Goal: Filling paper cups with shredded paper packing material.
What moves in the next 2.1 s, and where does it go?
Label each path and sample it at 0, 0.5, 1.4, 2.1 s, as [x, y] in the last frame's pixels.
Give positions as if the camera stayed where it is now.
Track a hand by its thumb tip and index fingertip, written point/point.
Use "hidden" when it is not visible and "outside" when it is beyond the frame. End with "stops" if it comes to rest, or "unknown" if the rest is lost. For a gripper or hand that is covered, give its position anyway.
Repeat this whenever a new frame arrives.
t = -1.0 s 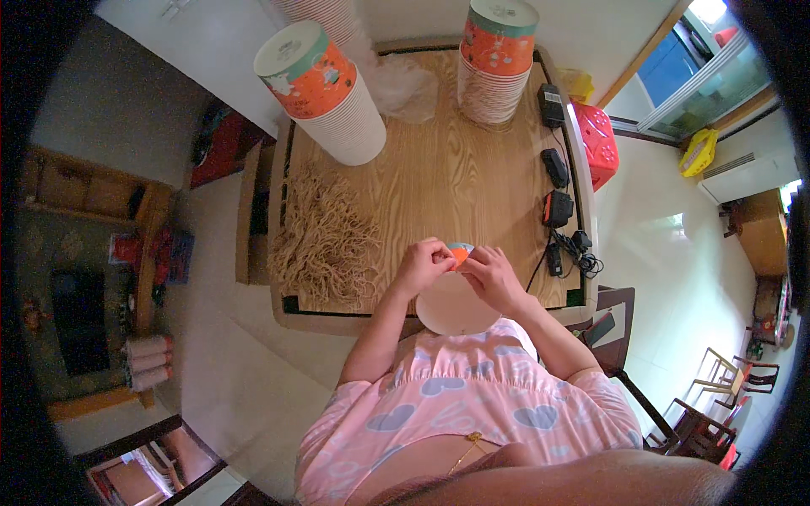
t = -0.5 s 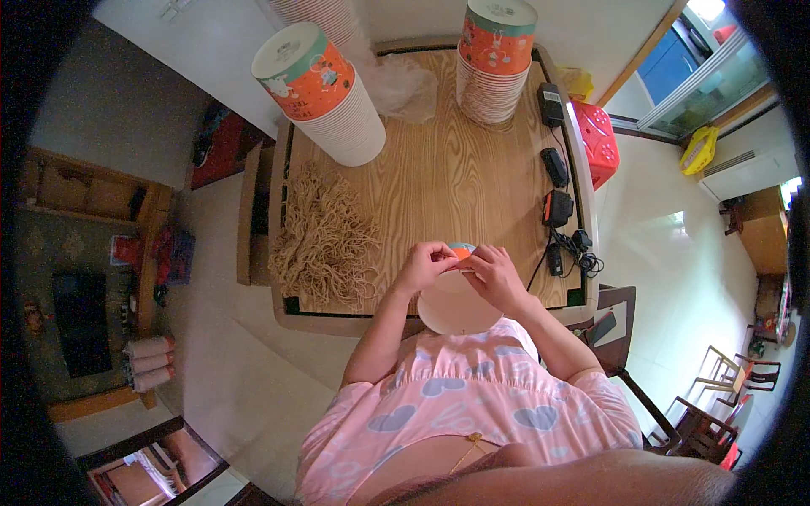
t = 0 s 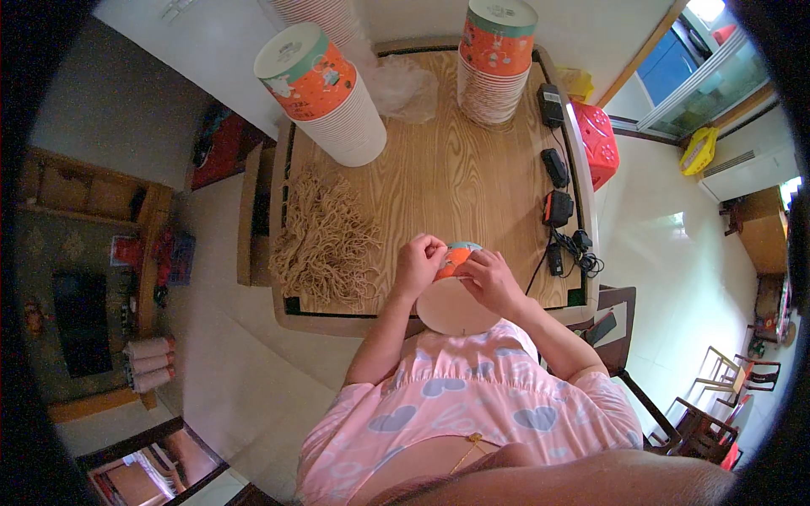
orange and teal paper cup: [459, 288] [462, 278] [461, 282] [473, 271]
left hand: [444, 251]/[442, 247] [454, 276]/[455, 272] [456, 266]/[453, 263] [444, 235]/[443, 234]
right hand: [466, 277]/[465, 271] [473, 291]/[471, 277] [472, 281]/[471, 272] [507, 256]/[512, 237]

